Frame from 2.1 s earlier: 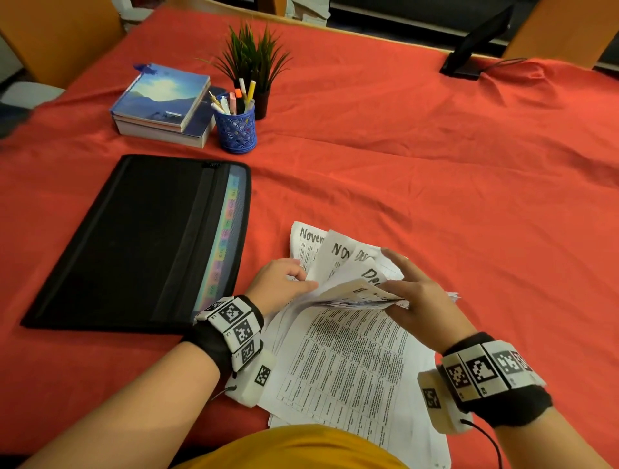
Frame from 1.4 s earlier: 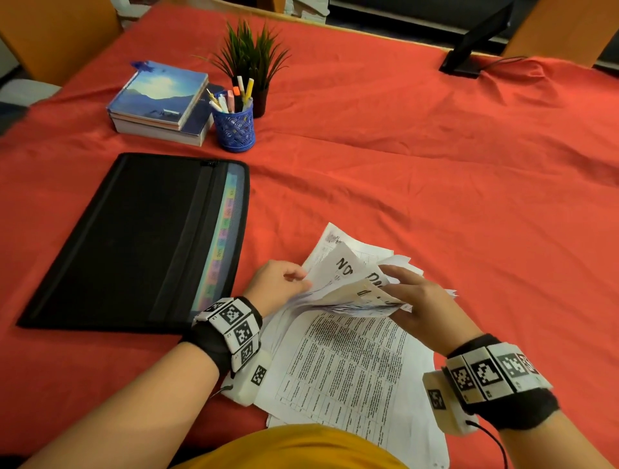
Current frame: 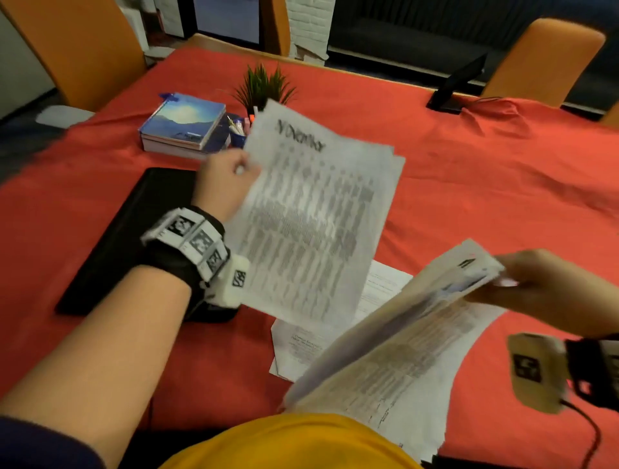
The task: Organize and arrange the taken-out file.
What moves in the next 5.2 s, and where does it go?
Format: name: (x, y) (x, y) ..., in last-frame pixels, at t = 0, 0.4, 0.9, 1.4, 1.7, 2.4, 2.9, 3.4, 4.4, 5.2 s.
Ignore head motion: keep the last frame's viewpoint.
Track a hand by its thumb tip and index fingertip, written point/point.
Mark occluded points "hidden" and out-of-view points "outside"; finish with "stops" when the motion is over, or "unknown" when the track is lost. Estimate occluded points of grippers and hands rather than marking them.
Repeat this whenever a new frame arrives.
stack of month-labelled papers: (392, 353) (382, 345) (369, 356) (375, 353) (376, 343) (348, 315) (348, 313) (348, 323) (353, 328) (354, 325)
November sheets: (308, 218) (338, 280) hidden hidden hidden hidden hidden hidden hidden hidden
left hand: (254, 165)/(254, 173) (327, 263)/(325, 270) (345, 303)/(354, 299) (321, 291)/(312, 286) (312, 279)/(302, 284) (294, 278)/(285, 279) (312, 302)/(310, 292) (303, 283)/(293, 279) (312, 263)/(318, 263) (336, 278)/(336, 287)
right hand: (468, 298)/(448, 282) (440, 283)/(442, 284) (407, 300)/(396, 294) (422, 321)/(405, 315) (410, 294)/(396, 278) (397, 298)/(417, 282) (390, 310)/(398, 311) (385, 287)/(396, 266) (354, 273)/(347, 262) (353, 280)/(344, 266)

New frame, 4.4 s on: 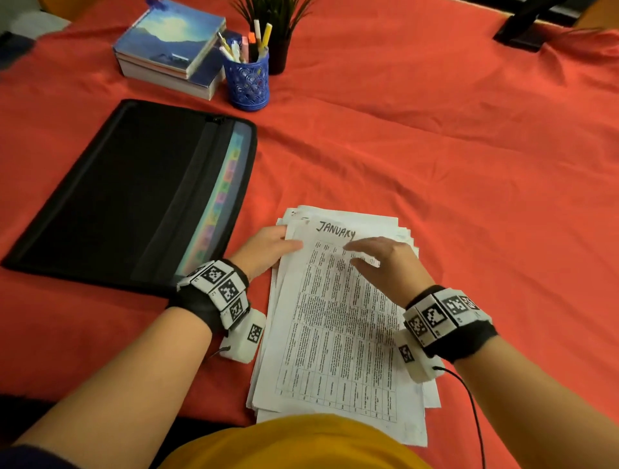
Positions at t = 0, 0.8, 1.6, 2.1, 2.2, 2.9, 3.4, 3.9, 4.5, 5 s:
September sheet: hidden (336, 241) (337, 250) (339, 259) (318, 257) (161, 106) (202, 116) (186, 101) (189, 109) (192, 111)
left hand: (303, 239)/(311, 239) (325, 266)/(326, 274) (301, 254)/(287, 237) (302, 262)/(284, 278) (291, 244)/(273, 261) (95, 83)/(82, 81) (135, 92)/(126, 90) (121, 86)/(107, 83) (123, 94)/(111, 91) (127, 94)/(115, 90)
right hand: (352, 258)/(345, 244) (350, 266)/(341, 248) (364, 276)/(349, 272) (369, 280)/(356, 277) (368, 274)/(360, 272) (349, 270)/(340, 265) (348, 265)/(341, 246) (355, 269)/(342, 268) (356, 269)/(336, 258) (349, 258)/(338, 250)

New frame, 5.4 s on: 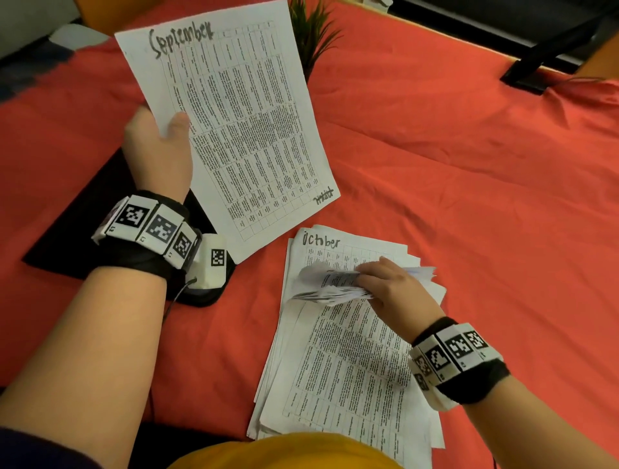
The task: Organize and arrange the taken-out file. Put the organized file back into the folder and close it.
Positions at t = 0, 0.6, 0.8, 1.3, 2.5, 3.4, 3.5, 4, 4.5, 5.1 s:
stack of month-labelled papers: (346, 343) (345, 345) (345, 344) (352, 351) (371, 357) (563, 214) (535, 219) (490, 283) (478, 316) (507, 230)
September sheet: (232, 128) (225, 129) (221, 124) (262, 138) hidden hidden hidden hidden hidden hidden
left hand: (179, 109)/(167, 106) (167, 111)/(154, 111) (164, 108)/(150, 109) (204, 111)/(197, 107) (313, 285)/(287, 280) (395, 162)/(414, 133) (403, 159)/(406, 121) (383, 151)/(364, 138) (397, 211)/(373, 188) (395, 149)/(365, 104)
right hand: (364, 286)/(354, 286) (374, 295)/(349, 280) (374, 301)/(349, 281) (387, 302)/(366, 293) (413, 319)/(430, 327) (516, 247)/(529, 218) (509, 246)/(521, 218) (536, 226)/(594, 195) (563, 225)/(557, 197) (512, 214)/(548, 200)

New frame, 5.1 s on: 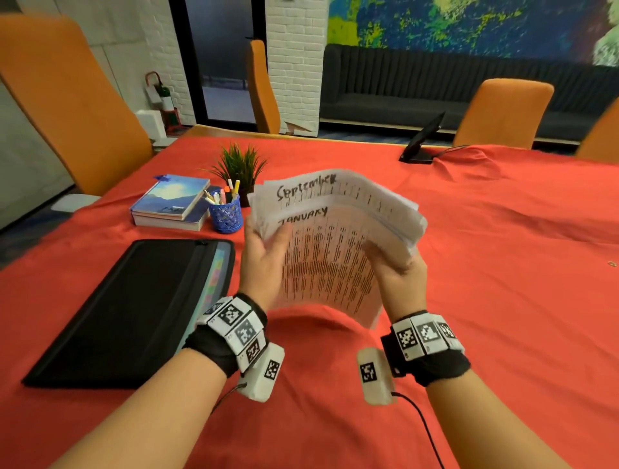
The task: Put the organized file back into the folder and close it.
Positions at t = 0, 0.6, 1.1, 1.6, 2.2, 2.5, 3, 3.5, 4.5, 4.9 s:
stack of month-labelled papers: (331, 250) (330, 273) (305, 337) (292, 331) (254, 341) stops
black accordion folder: (140, 308) (140, 308) (140, 308) (135, 299) (113, 298) (102, 300) (74, 295) (34, 302) outside outside
January sheets: hidden hidden (307, 333) (315, 331) (333, 331) (331, 335) (318, 327) (230, 268) (177, 249) (165, 266)
left hand: (284, 225)/(265, 204) (285, 277)/(282, 261) (265, 330)/(259, 329) (226, 322)/(179, 300) (158, 294)/(171, 294) (151, 292)/(172, 286) (139, 284)/(157, 278) (142, 279)/(157, 290) (135, 259)/(128, 278) (132, 252)/(123, 273)
right hand: (365, 244)/(378, 231) (361, 290)/(366, 267) (339, 338)/(345, 330) (350, 349)/(361, 343) (382, 342)/(380, 338) (383, 342)/(379, 343) (360, 335)/(355, 332) (274, 258)/(266, 252) (215, 231)/(216, 238) (176, 264)/(178, 272)

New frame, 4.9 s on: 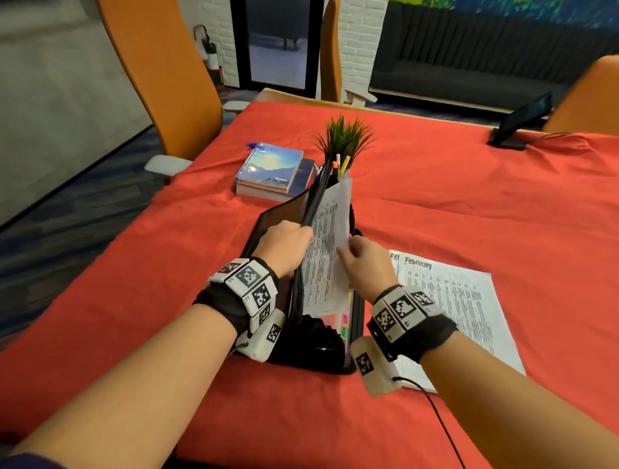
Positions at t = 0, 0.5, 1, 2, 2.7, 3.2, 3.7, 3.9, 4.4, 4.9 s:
black accordion folder: (302, 285) (324, 282) (333, 282) (338, 284) (338, 281) (328, 279) (313, 286) (308, 288) (307, 289) (312, 295)
February sheets: (453, 309) (453, 309) (455, 327) (430, 330) (447, 334) (479, 279) (446, 252) (437, 261) (442, 256) (403, 227)
left hand: (312, 232)/(301, 252) (310, 230)/(300, 240) (305, 231)/(314, 232) (308, 235)/(318, 240) (310, 234)/(313, 238) (294, 228)/(296, 238) (303, 227)/(298, 238) (303, 227)/(302, 240) (310, 227)/(303, 238) (313, 228)/(299, 240)
right hand: (339, 246)/(340, 254) (377, 257)/(378, 257) (475, 354)/(518, 351) (477, 352)/(476, 340) (487, 351)/(493, 328) (525, 297)/(523, 288) (501, 248)/(495, 237) (492, 249)/(487, 244) (498, 242)/(492, 237) (455, 213)/(449, 210)

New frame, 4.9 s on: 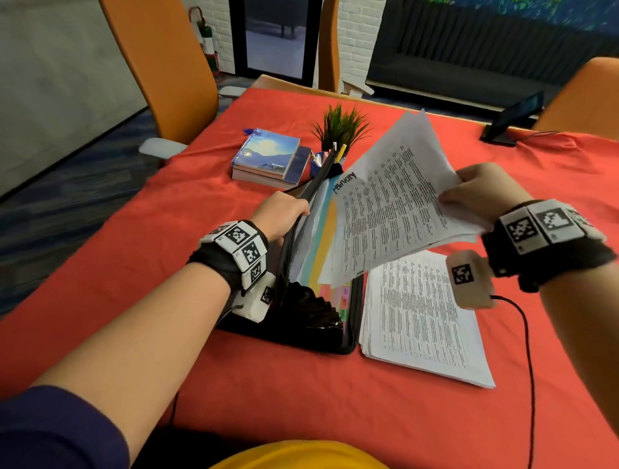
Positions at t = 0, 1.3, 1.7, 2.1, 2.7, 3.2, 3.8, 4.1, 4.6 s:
black accordion folder: (308, 271) (311, 259) (315, 257) (320, 258) (322, 261) (324, 260) (322, 261) (322, 259) (316, 260)
February sheets: (397, 205) (337, 227) (328, 236) hidden hidden hidden hidden hidden hidden
March sheets: (426, 312) (426, 312) (426, 312) (426, 312) (448, 309) (446, 316) (440, 318) (452, 315) (494, 274)
left hand: (309, 209)/(296, 220) (308, 200)/(294, 218) (303, 197)/(297, 211) (310, 201)/(308, 199) (300, 208)/(309, 206) (305, 211)/(315, 211) (301, 212)/(312, 208) (300, 210)/(311, 206) (296, 207)/(309, 205)
right hand: (445, 197)/(440, 195) (343, 225)/(345, 227) (325, 263)/(329, 267) (429, 280)/(434, 280) (484, 328)/(484, 328) (483, 338)/(477, 338) (467, 334)/(460, 333) (484, 328)/(480, 316) (512, 293)/(507, 290)

